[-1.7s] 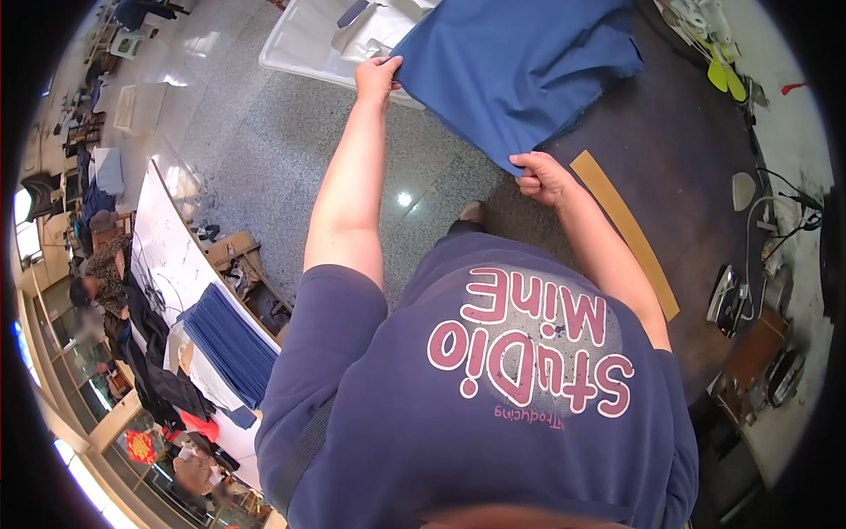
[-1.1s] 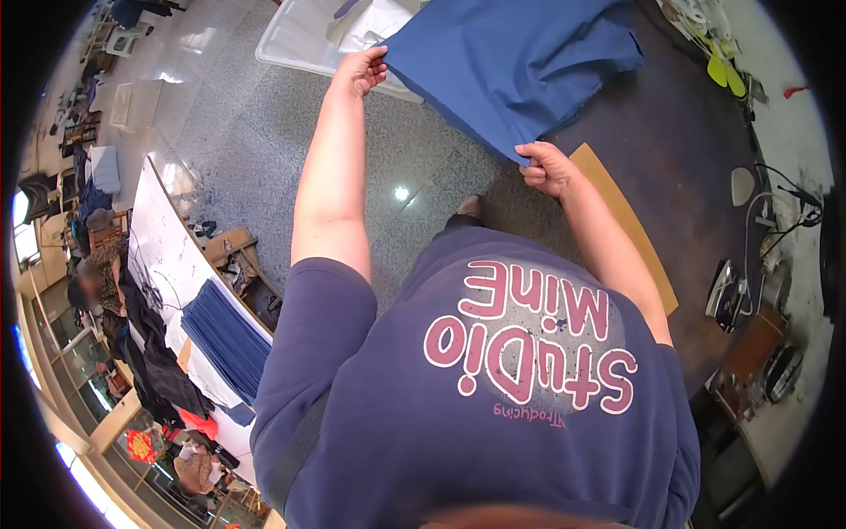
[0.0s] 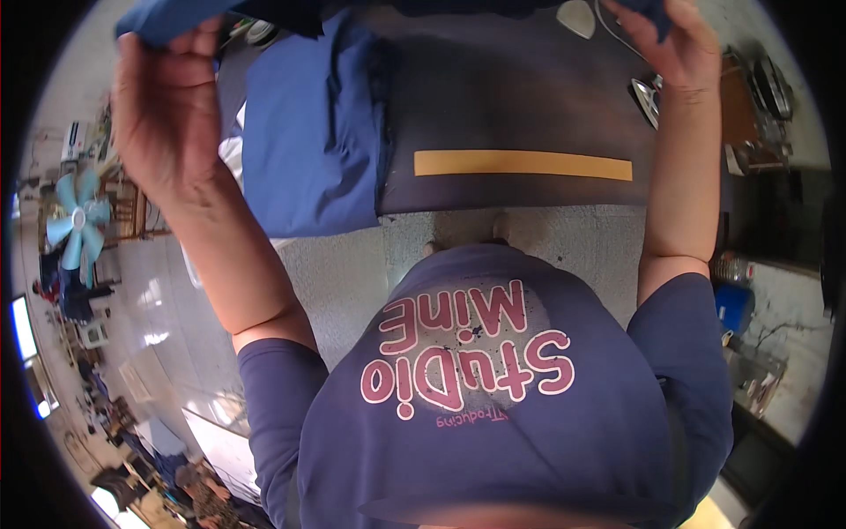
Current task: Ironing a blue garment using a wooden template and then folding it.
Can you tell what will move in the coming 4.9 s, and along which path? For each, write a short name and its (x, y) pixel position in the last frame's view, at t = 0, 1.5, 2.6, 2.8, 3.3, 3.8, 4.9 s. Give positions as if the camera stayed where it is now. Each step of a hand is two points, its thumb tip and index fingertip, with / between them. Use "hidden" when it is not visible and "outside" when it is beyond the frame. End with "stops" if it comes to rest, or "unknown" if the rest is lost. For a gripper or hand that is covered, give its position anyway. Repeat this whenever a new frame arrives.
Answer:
blue fabric garment piece: (278, 13) (546, 85) (555, 110) stops
long tan template strip: (524, 163) (524, 163) (539, 162) (537, 148) (529, 151) stops
left hand: (116, 69)/(141, 7) (448, 151)/(448, 158) (442, 165)/(437, 163) (441, 143)/(434, 140) (437, 147)/(428, 143) stops
right hand: outside (569, 155)/(570, 160) (609, 173)/(609, 172) (604, 160)/(600, 159) stops

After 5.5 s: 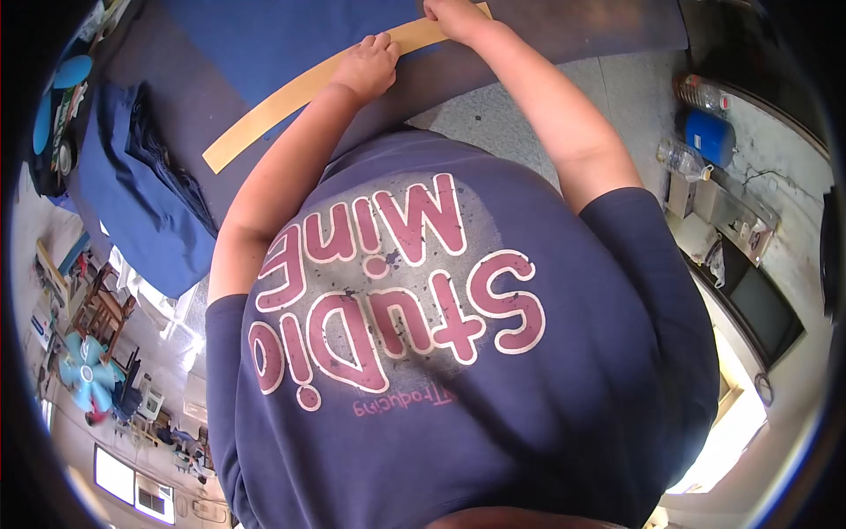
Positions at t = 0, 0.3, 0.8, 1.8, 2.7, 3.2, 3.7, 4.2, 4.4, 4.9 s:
blue fabric garment piece: (293, 29) (299, 24) (304, 20) (302, 6) (303, 1) outside (294, 7) (286, 30) (297, 32) (302, 40)
steam iron: hidden hidden hidden hidden hidden outside (480, 40) (428, 59) stops
left hand: (386, 64)/(389, 54) (385, 58)/(385, 53) (381, 64)/(402, 45) (372, 64)/(408, 46) (371, 64)/(414, 50) (363, 79)/(400, 61) (373, 72)/(412, 52) (371, 63)/(386, 40) (326, 84)/(332, 63) (278, 105)/(281, 91)
right hand: (436, 13)/(435, 14) (434, 37)/(434, 25) (429, 40)/(432, 36) (439, 38)/(432, 31) (443, 29)/(437, 24) outside (505, 41)/(500, 30) (436, 77)/(444, 49) stops

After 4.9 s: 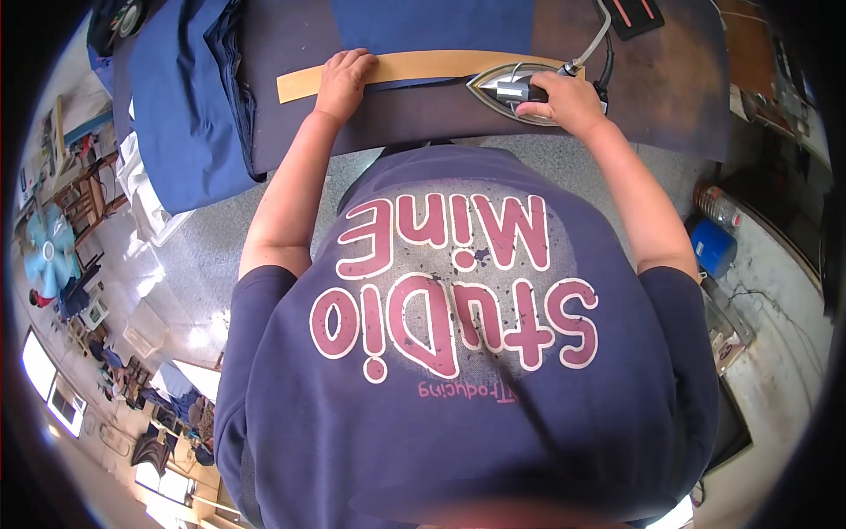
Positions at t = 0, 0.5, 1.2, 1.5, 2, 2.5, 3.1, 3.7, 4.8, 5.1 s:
blue fabric garment piece: (434, 22) (438, 22) (437, 22) (439, 22) (439, 23) (439, 27) (443, 25) (440, 26) outside outside
long tan template strip: (430, 63) (434, 63) (437, 62) (442, 62) (438, 63) (434, 64) (435, 63) (425, 63) (499, 62) (499, 62)
steam iron: (526, 93) (526, 93) (526, 93) (523, 92) (511, 90) (507, 90) (495, 91) (454, 88) (389, 85) (426, 84)
left hand: (364, 71)/(373, 60) (366, 70)/(379, 54) (425, 72)/(426, 63) (429, 76)/(428, 68) (400, 81)/(397, 75) (389, 84)/(385, 78) (391, 79)/(386, 77) (370, 82)/(366, 78) (299, 67)/(305, 58) (330, 66)/(337, 57)
right hand: (519, 112)/(536, 88) (520, 111)/(536, 88) (518, 110)/(536, 89) (512, 108)/(531, 87) (496, 105)/(520, 87) (497, 104)/(520, 86) (482, 104)/(511, 90) (440, 104)/(470, 86) (374, 109)/(406, 85) (427, 99)/(432, 87)

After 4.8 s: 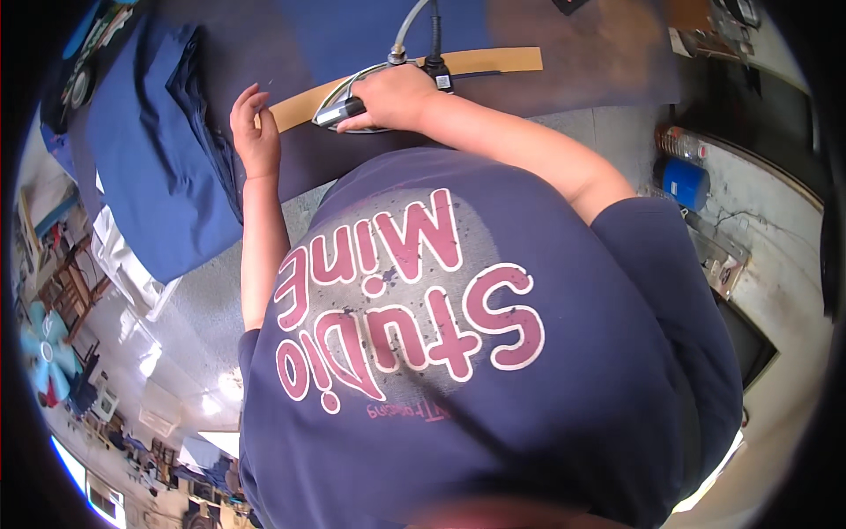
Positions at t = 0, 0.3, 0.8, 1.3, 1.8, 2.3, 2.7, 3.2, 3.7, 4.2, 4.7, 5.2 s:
blue fabric garment piece: (381, 26) (381, 26) (381, 26) (381, 26) (375, 15) (373, 19) (373, 21) (373, 18) (365, 18) (367, 17) outside (360, 15)
long tan template strip: (456, 62) (456, 62) (395, 75) (414, 75) (424, 69) (417, 72) (425, 68) (285, 92) stops
steam iron: (368, 103) (400, 96) (482, 72) (588, 3) (618, 16) (618, 16) (618, 16) (618, 16) (618, 16) (618, 16) outside (537, 33)
left hand: (262, 105)/(267, 94) (294, 98)/(300, 88) (350, 107)/(354, 99) (340, 114)/(347, 106) (352, 113)/(348, 103) (381, 106)/(388, 85) (392, 93)/(400, 78) (393, 70)/(410, 58) (393, 52)/(388, 50) (389, 58)/(381, 57) (381, 66)/(374, 65) (381, 63)/(373, 61)
right hand: (347, 131)/(371, 102) (394, 112)/(396, 99) (457, 87)/(457, 76) outside (469, 86)/(465, 78) (465, 83)/(461, 79) (467, 80)/(466, 72) (468, 52)/(465, 49) (464, 46)/(463, 46) (467, 52)/(476, 45) outside (506, 34)/(498, 22)

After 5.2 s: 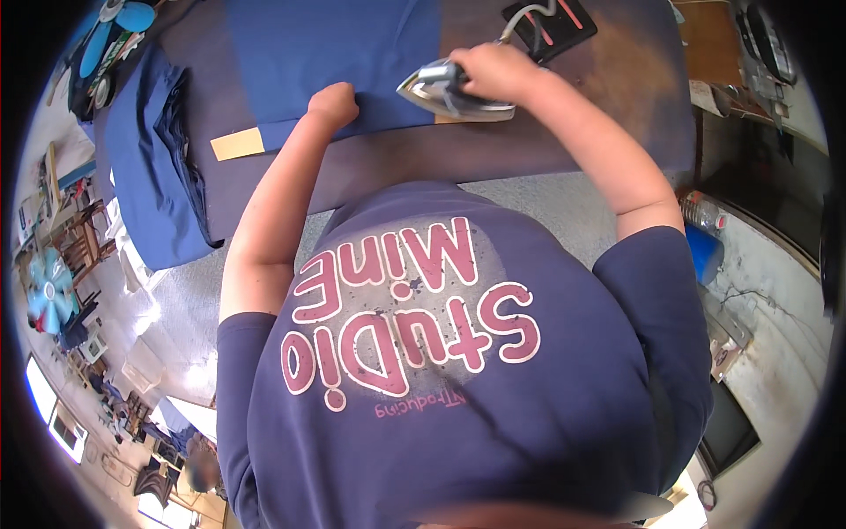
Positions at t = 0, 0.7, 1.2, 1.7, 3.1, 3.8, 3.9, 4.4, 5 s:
blue fabric garment piece: (337, 56) (340, 67) (338, 70) (340, 70) (336, 77) stops
steam iron: (455, 91) (395, 118) (388, 121) (388, 120) (390, 122) (380, 125) (370, 127) (337, 130) (394, 118)
left hand: (351, 106)/(345, 103) (304, 111)/(303, 108) (305, 118)/(302, 109) (333, 107)/(333, 99) (283, 118)/(281, 116) (284, 117)/(272, 113) (286, 118)/(274, 114) (292, 119)/(282, 114) (333, 109)/(335, 98)
right hand: (466, 83)/(461, 69) (421, 109)/(420, 97) (426, 108)/(427, 95) (429, 107)/(425, 93) (425, 107)/(421, 94) (386, 120)/(417, 95) (376, 122)/(405, 98) (352, 128)/(381, 103) (413, 126)/(438, 97)

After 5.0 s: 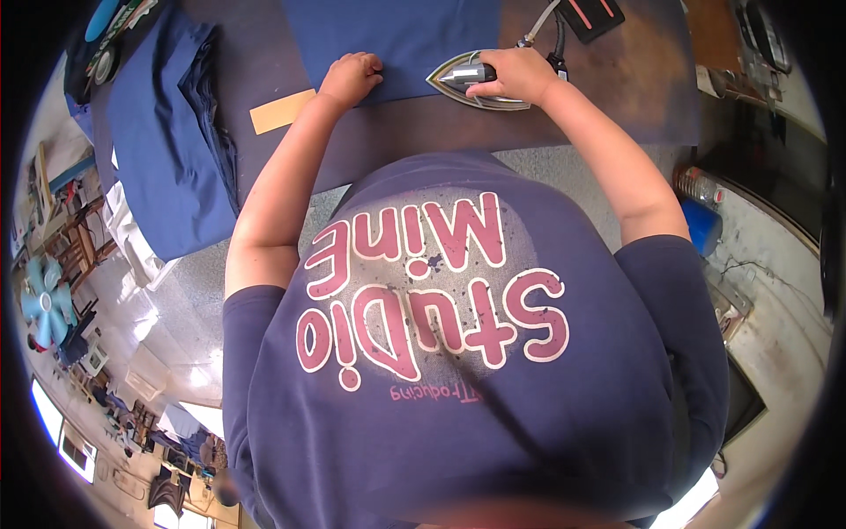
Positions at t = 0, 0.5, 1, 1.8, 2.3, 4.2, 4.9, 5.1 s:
blue fabric garment piece: (397, 37) (393, 36) (382, 36) (424, 19) stops
steam iron: (481, 79) (470, 81) (426, 83) (348, 96) (338, 94) (401, 87) (403, 84) (456, 80)
left hand: (375, 77)/(376, 67) (371, 80)/(366, 77) (337, 84)/(331, 78) (327, 32)/(326, 21) unknown
right hand: (470, 94)/(488, 69) (454, 94)/(473, 70) (397, 101)/(420, 74) (316, 111)/(343, 85) (303, 103)/(317, 95) (375, 85)/(378, 88) (375, 83)/(383, 85) (433, 75)/(440, 78)

